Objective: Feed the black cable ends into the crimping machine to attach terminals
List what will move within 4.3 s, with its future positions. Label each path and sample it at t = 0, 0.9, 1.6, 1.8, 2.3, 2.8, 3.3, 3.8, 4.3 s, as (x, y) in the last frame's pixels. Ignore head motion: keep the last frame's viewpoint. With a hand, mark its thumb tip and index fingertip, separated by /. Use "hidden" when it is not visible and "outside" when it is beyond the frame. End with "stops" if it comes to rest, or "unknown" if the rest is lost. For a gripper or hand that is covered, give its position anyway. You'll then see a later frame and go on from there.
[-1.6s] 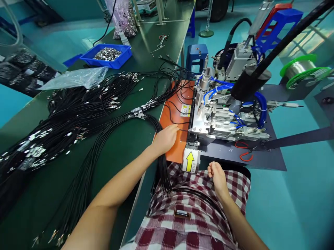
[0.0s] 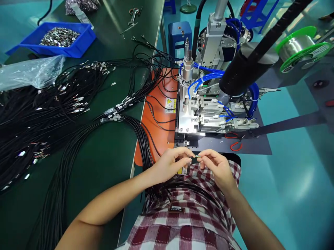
left hand: (192, 160)/(195, 159) (192, 157)/(196, 153) (191, 153)/(187, 155) (190, 152)/(186, 155) (189, 155)/(186, 157) (191, 158)/(186, 160) (191, 160)/(186, 162) (192, 156)/(188, 160) (189, 151)/(186, 156)
right hand: (201, 156)/(199, 156) (200, 153)/(197, 156) (191, 156)/(192, 161) (188, 158)/(189, 161) (194, 156)/(192, 157) (193, 159)/(191, 162) (194, 158)/(192, 164) (197, 154)/(193, 159) (189, 156)/(189, 158)

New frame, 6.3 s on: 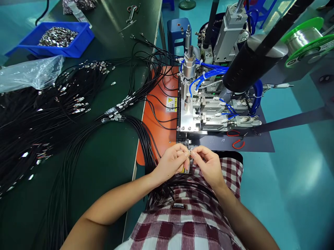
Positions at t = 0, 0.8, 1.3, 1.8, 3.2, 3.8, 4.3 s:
thin black cable: (153, 141) (155, 126) stops
left hand: (192, 151)/(188, 155) (177, 144)/(186, 141) stops
right hand: (191, 152)/(192, 157) (193, 139)/(193, 144) stops

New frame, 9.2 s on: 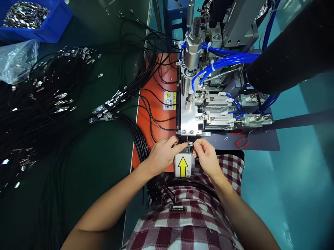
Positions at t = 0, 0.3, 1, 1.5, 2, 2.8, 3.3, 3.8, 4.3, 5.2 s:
thin black cable: (151, 126) (151, 127) (149, 127) (149, 128) (151, 129) (151, 133) (153, 130) (151, 130) (155, 123) (155, 123)
left hand: (178, 148)/(186, 144) (178, 148)/(186, 144) (178, 148)/(186, 142) (178, 150)/(185, 143) (181, 152)/(188, 144) (183, 154)/(191, 146) (185, 154)/(190, 145) (170, 157)/(174, 143) (168, 160)/(170, 144) (165, 185)/(160, 188)
right hand: (194, 141)/(194, 147) (194, 141)/(194, 147) (193, 141)/(193, 144) (193, 140)/(193, 145) (196, 141)/(194, 146) (194, 140)/(194, 146) (194, 141)/(194, 145) (195, 140)/(194, 145) (212, 145)/(204, 146) (189, 193)/(191, 200)

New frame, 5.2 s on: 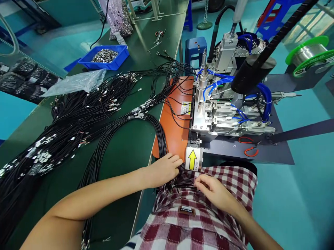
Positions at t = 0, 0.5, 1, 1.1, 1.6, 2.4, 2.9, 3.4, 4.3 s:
thin black cable: hidden (201, 155) (203, 148) (203, 148) (201, 148) (199, 148) (200, 150) (200, 149) (202, 154)
left hand: (176, 172)/(173, 174) (199, 156)/(197, 157) (203, 148)/(208, 145) (203, 147)/(208, 145) (202, 146)/(207, 145) (201, 144)/(202, 144) (202, 146)/(203, 148) (203, 146)/(199, 150) (205, 154)/(201, 156)
right hand: (197, 182)/(198, 190) (211, 154)/(209, 163) (210, 148)/(208, 151) (208, 147)/(207, 151) (206, 146)/(204, 151) (202, 150)/(201, 153) (201, 151)/(200, 155) (207, 148)/(205, 151) (205, 151)/(206, 157)

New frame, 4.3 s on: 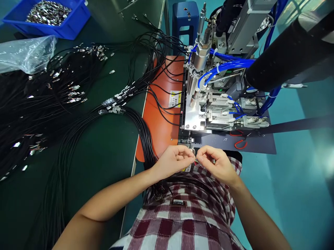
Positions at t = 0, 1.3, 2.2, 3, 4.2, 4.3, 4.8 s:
thin black cable: (195, 159) (190, 153) (189, 154) (193, 158) (195, 163) (195, 163) (192, 157)
left hand: (198, 160)/(193, 161) (194, 151)/(188, 154) (192, 150)/(188, 152) (196, 156)/(191, 159) (195, 164)/(194, 165) (195, 165)/(194, 166) (196, 155)/(190, 158)
right hand: (198, 156)/(199, 161) (192, 154)/(193, 156) (190, 155)/(191, 157) (197, 157)/(197, 162) (198, 162)/(198, 166) (198, 161)/(199, 166) (195, 157)/(194, 156)

